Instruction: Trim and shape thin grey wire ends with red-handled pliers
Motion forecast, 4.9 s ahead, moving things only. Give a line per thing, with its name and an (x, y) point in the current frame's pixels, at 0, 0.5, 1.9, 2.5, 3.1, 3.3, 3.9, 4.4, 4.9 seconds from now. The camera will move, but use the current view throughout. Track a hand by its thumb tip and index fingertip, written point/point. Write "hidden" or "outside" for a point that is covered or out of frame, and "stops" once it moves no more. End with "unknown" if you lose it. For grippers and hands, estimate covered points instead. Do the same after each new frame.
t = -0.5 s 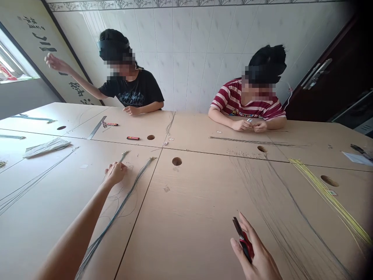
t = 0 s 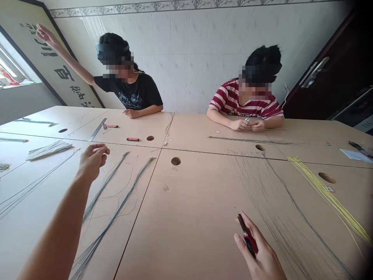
red-handled pliers: (248, 236) (252, 226) (241, 186) (245, 188) (241, 186) (239, 186) (237, 184) (239, 184) (241, 184)
thin grey wire: (93, 183) hidden (218, 179) stops
right hand: (238, 231)/(239, 215) (238, 223)/(235, 225) (225, 180)/(227, 193) (229, 183)/(230, 195) (225, 182)/(228, 193) (225, 182)/(227, 192) (224, 181)/(226, 192) (226, 181)/(230, 193) (227, 181)/(230, 192)

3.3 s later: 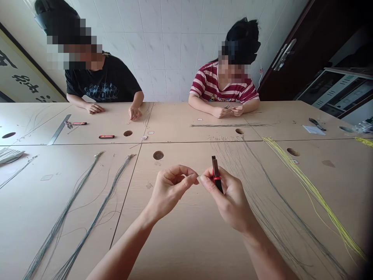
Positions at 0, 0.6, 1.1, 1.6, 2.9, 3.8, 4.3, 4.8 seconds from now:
left hand: (197, 174)/(196, 182) (197, 174)/(196, 178) (187, 175)/(192, 183) (186, 179)/(196, 184) (191, 179)/(193, 187) (193, 180)/(195, 187) (188, 176)/(187, 187) (192, 180)/(196, 181)
right hand: (203, 175)/(205, 185) (203, 174)/(205, 185) (204, 174)/(209, 185) (205, 174)/(209, 185) (198, 178)/(202, 188) (198, 179)/(202, 189) stops

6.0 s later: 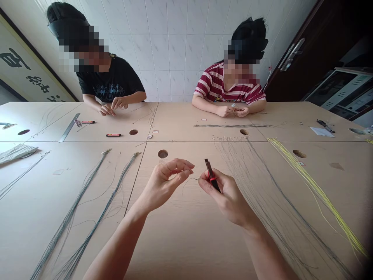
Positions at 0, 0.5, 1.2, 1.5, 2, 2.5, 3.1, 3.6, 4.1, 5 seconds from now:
thin grey wire: (189, 180) (193, 174) (195, 177) (195, 179) (196, 178) (195, 179) (195, 179) (194, 176) (195, 174) (195, 172)
left hand: (189, 170)/(190, 177) (190, 171)/(195, 171) (195, 174)/(195, 175) (198, 179)/(194, 181) (198, 180)/(198, 180) (195, 177)/(193, 182) (194, 177)/(193, 182) (194, 171)/(193, 177) (194, 171)/(192, 178) (191, 172)/(195, 178)
right hand: (199, 178)/(205, 187) (198, 175)/(202, 184) (198, 176)/(202, 185) (199, 177)/(203, 186) (199, 176)/(203, 185) (198, 176)/(201, 184) (200, 175)/(203, 185) (195, 175)/(196, 185) (200, 172)/(200, 181) (198, 172)/(200, 184)

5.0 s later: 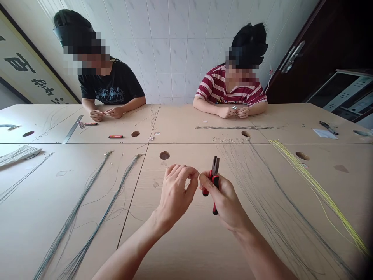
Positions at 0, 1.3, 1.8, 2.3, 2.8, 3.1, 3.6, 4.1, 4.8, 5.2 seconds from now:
red-handled pliers: (214, 179) (212, 176) (217, 175) (216, 178) (220, 179) (220, 179) (220, 179) (218, 179) (220, 165) (221, 169)
thin grey wire: (198, 174) (198, 175) (201, 178) (201, 179) (202, 179) (202, 180) (203, 180) (202, 180) (202, 167) (202, 168)
left hand: (194, 174)/(197, 181) (196, 173)/(197, 179) (199, 178)/(198, 185) (201, 178)/(199, 185) (202, 181)/(202, 182) (200, 181)/(201, 186) (202, 182)/(202, 189) (201, 180)/(201, 186) (203, 168)/(205, 171) (199, 166)/(203, 169)
right hand: (201, 174)/(203, 186) (199, 175)/(204, 184) (205, 172)/(208, 181) (202, 177)/(205, 185) (205, 176)/(208, 185) (205, 177)/(208, 186) (204, 177)/(209, 187) (204, 177)/(208, 185) (204, 165)/(207, 173) (205, 167)/(208, 174)

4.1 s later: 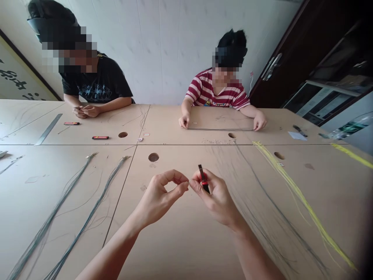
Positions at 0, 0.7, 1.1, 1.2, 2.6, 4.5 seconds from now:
red-handled pliers: (204, 181) (206, 168) (207, 171) (207, 172) (212, 170) (222, 167)
thin grey wire: (189, 183) (189, 170) (189, 171) (189, 171) (193, 172) (177, 197)
left hand: (188, 183)/(188, 188) (190, 170)/(192, 173) (186, 169)/(190, 172) (186, 169)/(190, 174) (195, 172)/(197, 182) unknown
right hand: (190, 180)/(194, 188) (190, 168)/(193, 175) (192, 169)/(194, 177) (192, 169)/(195, 177) (198, 166)/(199, 174) (220, 155)/(220, 159)

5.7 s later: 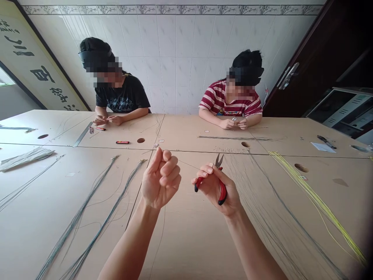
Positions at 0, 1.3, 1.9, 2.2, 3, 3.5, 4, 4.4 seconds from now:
red-handled pliers: (214, 177) (231, 169) (219, 174) (215, 179) (222, 179) (229, 174) stops
thin grey wire: (172, 175) (194, 197) (171, 192) (181, 189) (186, 182) (207, 171) stops
left hand: (160, 149)/(167, 161) (202, 182)/(209, 200) (172, 155)/(178, 170) (171, 147)/(191, 153) (178, 150)/(194, 146) (207, 164)/(214, 165) (208, 169)/(209, 174) (207, 169)/(208, 175)
right hand: (211, 165)/(212, 169) (225, 158)/(228, 164) (215, 163)/(218, 167) (205, 173)/(205, 179) (213, 171)/(211, 178) (217, 167)/(217, 172) (215, 170)/(215, 172) (213, 170)/(214, 174)

